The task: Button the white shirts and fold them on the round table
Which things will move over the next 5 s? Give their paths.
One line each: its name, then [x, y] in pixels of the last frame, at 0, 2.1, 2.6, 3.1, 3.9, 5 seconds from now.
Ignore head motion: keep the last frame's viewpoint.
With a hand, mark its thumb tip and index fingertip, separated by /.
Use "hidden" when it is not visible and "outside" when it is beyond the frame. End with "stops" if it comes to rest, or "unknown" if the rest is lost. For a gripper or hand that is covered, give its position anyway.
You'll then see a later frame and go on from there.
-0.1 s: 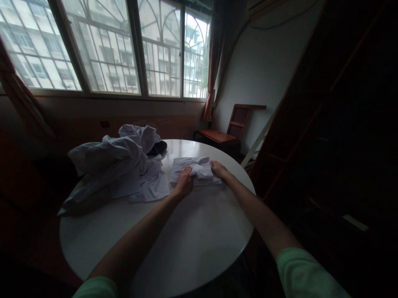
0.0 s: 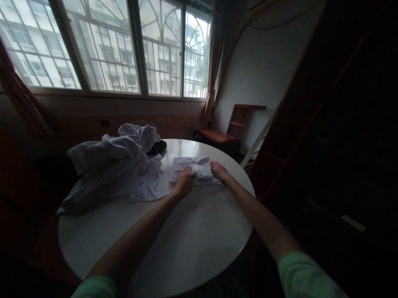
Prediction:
left hand: [191, 177]/[194, 169] [194, 159]/[196, 157] unknown

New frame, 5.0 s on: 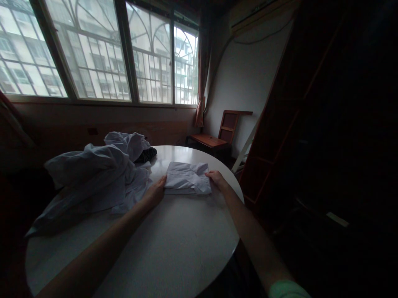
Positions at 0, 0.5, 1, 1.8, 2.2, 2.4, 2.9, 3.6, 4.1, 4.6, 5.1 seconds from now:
white shirt: [188, 179] [189, 179] [191, 187] [190, 186] [190, 186] [189, 186] [189, 190] [188, 189] [189, 190] [193, 189] [193, 180]
left hand: [162, 189]/[169, 176] [163, 191]/[175, 181] [177, 177]/[174, 183] [168, 175]/[165, 178] [169, 176]/[165, 177] [168, 173]/[166, 177] [165, 181]/[163, 185] [165, 180]/[164, 181] [165, 177]/[165, 177] [181, 179]/[175, 174] [190, 178]/[185, 170]

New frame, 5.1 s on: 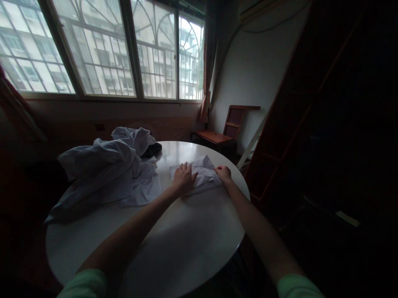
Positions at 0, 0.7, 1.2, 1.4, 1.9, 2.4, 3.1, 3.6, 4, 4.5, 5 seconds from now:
left hand: [196, 173]/[190, 166] [194, 180]/[186, 170] [192, 179]/[186, 170] [192, 179]/[188, 170] [195, 181]/[188, 171] [194, 180]/[188, 171] [194, 180]/[187, 170] [194, 180]/[187, 171] [193, 181]/[187, 170] [217, 193]/[220, 191] [220, 191]/[221, 189]
right hand: [214, 170]/[214, 171] [207, 165]/[210, 173] [204, 176]/[205, 172] [208, 176]/[206, 174] [211, 160]/[214, 161] [193, 171]/[195, 166] [217, 160]/[213, 161] unknown

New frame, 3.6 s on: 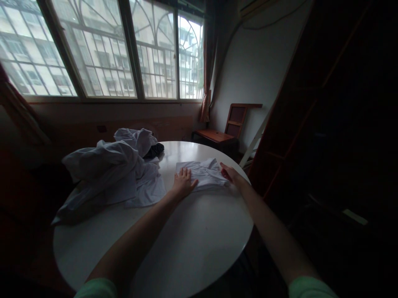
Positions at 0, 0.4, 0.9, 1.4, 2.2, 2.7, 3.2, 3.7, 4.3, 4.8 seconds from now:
white shirt: [201, 175] [200, 175] [200, 175] [199, 175] [199, 176] [199, 175] [202, 174] [200, 173] [195, 166] [195, 172]
left hand: [197, 180]/[190, 170] [197, 180]/[191, 170] [222, 193]/[225, 191] [224, 191]/[225, 188] [227, 191]/[225, 189] [222, 190]/[225, 187] [198, 171]/[198, 167] [187, 171]/[184, 169] [182, 176]/[182, 171] [183, 173]/[180, 182]

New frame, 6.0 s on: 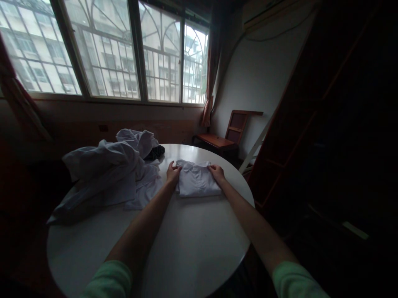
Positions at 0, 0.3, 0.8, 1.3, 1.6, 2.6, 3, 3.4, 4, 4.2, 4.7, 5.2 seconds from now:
left hand: [181, 167]/[175, 162] [181, 168]/[179, 157] [182, 179]/[179, 182] [185, 195]/[181, 188] [184, 190]/[181, 193] [181, 183]/[178, 187] [183, 193]/[182, 189] [184, 192]/[183, 185] [185, 191]/[179, 192] [185, 187]/[179, 194] [182, 185]/[178, 193] [180, 189]/[179, 188]
right hand: [208, 167]/[208, 170] [209, 172]/[207, 168] [213, 175]/[213, 180] [217, 184]/[217, 185] [215, 187]/[217, 189] [217, 187]/[219, 189] [219, 188]/[217, 188] [217, 187]/[218, 187] [217, 185]/[219, 185] [218, 185]/[220, 186] [218, 181]/[220, 183] [209, 190]/[208, 181]

